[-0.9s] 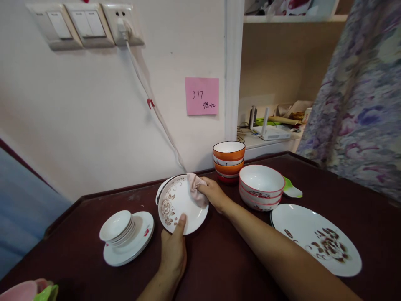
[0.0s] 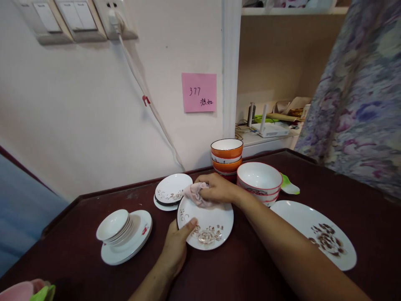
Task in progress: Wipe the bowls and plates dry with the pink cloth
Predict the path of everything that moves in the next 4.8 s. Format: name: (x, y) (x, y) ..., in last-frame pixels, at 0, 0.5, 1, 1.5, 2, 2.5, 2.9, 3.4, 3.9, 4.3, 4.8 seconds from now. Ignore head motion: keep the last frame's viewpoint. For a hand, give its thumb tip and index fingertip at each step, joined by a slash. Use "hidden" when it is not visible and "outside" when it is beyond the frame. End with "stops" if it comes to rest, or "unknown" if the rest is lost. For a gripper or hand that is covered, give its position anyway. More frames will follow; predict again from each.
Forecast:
small white floral plate with dark rim: (206, 221) (176, 203) (190, 202) (200, 221) (182, 205) (197, 215) (184, 206) (191, 201) (194, 212) (180, 203) (189, 207)
pink cloth: (197, 194) (192, 191) (200, 184) (195, 193) (194, 190) (195, 190) (194, 187) (199, 183) (195, 188) (194, 193) (196, 186)
left hand: (197, 217)/(199, 210) (174, 209)/(168, 202) (174, 209)/(181, 199) (191, 212)/(190, 207) (175, 208)/(172, 201) (191, 212)/(189, 204) (181, 210)/(178, 203) (179, 208)/(182, 199) (185, 211)/(182, 204) (177, 208)/(171, 200) (184, 211)/(181, 203)
right hand: (203, 194)/(196, 191) (193, 188)/(191, 188) (200, 182)/(197, 181) (200, 192)/(194, 191) (195, 187)/(193, 187) (199, 190)/(195, 188) (196, 187)/(194, 186) (200, 182)/(200, 182) (199, 187)/(196, 185) (195, 189)/(193, 190) (198, 185)/(195, 184)

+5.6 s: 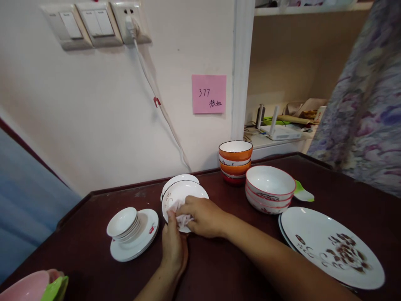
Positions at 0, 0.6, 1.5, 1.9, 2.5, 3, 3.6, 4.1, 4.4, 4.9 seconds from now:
small white floral plate with dark rim: (185, 203) (198, 215) (200, 211) (193, 209) (194, 207) (199, 215) (188, 208) (183, 203) (183, 202) (199, 205)
pink cloth: (180, 214) (183, 198) (179, 214) (208, 208) (190, 223) (195, 186) (201, 212) (204, 182) (205, 184) (210, 176)
left hand: (173, 208)/(180, 201) (181, 209)/(190, 202) (182, 211)/(188, 203) (183, 209)/(185, 203) (178, 211)/(186, 204) (183, 210)/(190, 202) (178, 208)/(181, 201) (180, 209)/(174, 201) (181, 208)/(175, 199) (196, 212)/(195, 205)
right hand: (191, 220)/(178, 214) (193, 207)/(183, 198) (189, 221)/(182, 215) (216, 211)/(211, 206) (195, 233)/(189, 227) (200, 198)/(197, 188) (205, 217)/(208, 214) (200, 183)/(198, 184) (196, 194)/(195, 190) (208, 178)/(204, 178)

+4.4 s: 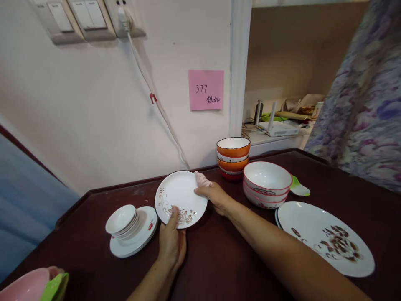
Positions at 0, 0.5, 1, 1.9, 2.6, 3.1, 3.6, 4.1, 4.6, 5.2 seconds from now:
small white floral plate with dark rim: (181, 199) (197, 202) (175, 197) (184, 197) (194, 196) (189, 200) (181, 196) (195, 204) (176, 198) (194, 204)
pink cloth: (202, 181) (207, 173) (200, 189) (201, 175) (209, 177) (203, 178) (202, 185) (204, 178) (199, 189) (205, 180)
left hand: (179, 205)/(173, 196) (193, 209)/(193, 202) (180, 205)/(174, 196) (184, 206)/(177, 197) (186, 205)/(188, 196) (186, 206)/(182, 199) (179, 203)/(176, 195) (191, 208)/(189, 202) (178, 205)/(171, 196) (189, 208)/(187, 200)
right hand: (194, 190)/(193, 187) (205, 175)/(201, 175) (196, 185)/(195, 188) (201, 184)/(199, 182) (209, 180)/(208, 179) (203, 181)/(202, 180) (198, 188)/(198, 187) (205, 181)/(204, 179) (194, 189)/(192, 189) (204, 183)/(203, 181)

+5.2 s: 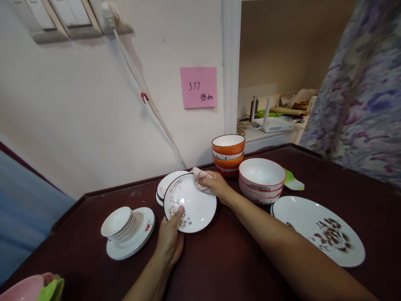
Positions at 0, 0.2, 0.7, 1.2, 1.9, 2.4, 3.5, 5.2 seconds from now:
small white floral plate with dark rim: (190, 203) (186, 202) (183, 197) (184, 200) (173, 198) (185, 205) (170, 202) (187, 206)
pink cloth: (200, 179) (199, 178) (201, 180) (198, 178) (202, 195) (184, 188) (174, 215) (167, 190)
left hand: (185, 208)/(183, 200) (181, 207)/(178, 199) (175, 205)/(177, 196) (183, 207)/(178, 197) (176, 206)/(167, 197) (172, 203)/(181, 195) (151, 209)/(169, 193) (187, 211)/(184, 199)
right hand: (200, 183)/(198, 180) (197, 182)/(196, 180) (199, 183)/(197, 183) (196, 182)/(194, 179) (198, 199)/(198, 200) (188, 197)/(182, 182) (181, 211)/(178, 211) (174, 200)/(166, 192)

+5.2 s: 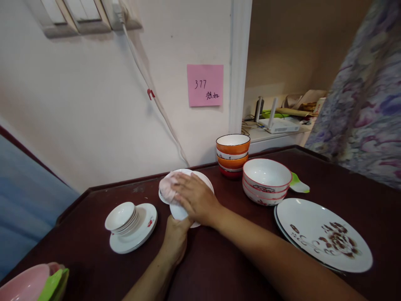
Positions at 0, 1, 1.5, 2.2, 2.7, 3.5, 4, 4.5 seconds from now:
small white floral plate with dark rim: (190, 203) (210, 219) (185, 196) (186, 198) (185, 197) (185, 196) (196, 212) (182, 198)
pink cloth: (170, 186) (196, 185) (196, 174) (192, 171) (169, 195) (168, 220) (174, 191) (192, 191)
left hand: (191, 208)/(187, 196) (184, 215)/(203, 210) (183, 203)/(177, 190) (167, 200)/(177, 187) unknown
right hand: (178, 197)/(170, 188) (197, 181)/(196, 185) (200, 176)/(193, 173) (196, 183)/(190, 171) (179, 208)/(168, 197) (178, 224)/(174, 224) (185, 203)/(175, 197) (188, 201)/(195, 200)

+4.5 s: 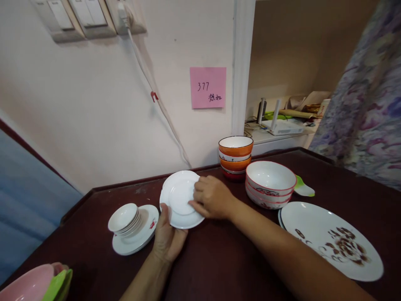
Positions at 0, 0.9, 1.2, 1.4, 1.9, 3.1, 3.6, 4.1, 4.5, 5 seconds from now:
small white floral plate with dark rim: (184, 200) (192, 194) (191, 202) (189, 201) (196, 203) (205, 225) (191, 202) (206, 204) (201, 210) (196, 197)
pink cloth: (194, 193) (223, 192) (216, 198) (212, 178) (172, 198) (180, 191) (201, 173) (200, 174) (196, 178) (204, 169)
left hand: (166, 203)/(177, 190) (169, 203)/(164, 191) (174, 202)/(184, 194) (181, 205)/(184, 196) (168, 202)/(183, 193) (197, 215)/(198, 208) (183, 206)/(179, 198) (191, 211)/(193, 197) (191, 209)/(194, 202) (185, 208)/(191, 198)
right hand: (190, 203)/(197, 202) (212, 179)/(200, 167) (205, 183)/(196, 172) (212, 165)/(208, 162) (187, 209)/(175, 204) (187, 198)/(178, 191) (198, 181)/(195, 176) (206, 181)/(196, 177) (200, 185)/(193, 180) (201, 176)/(200, 172)

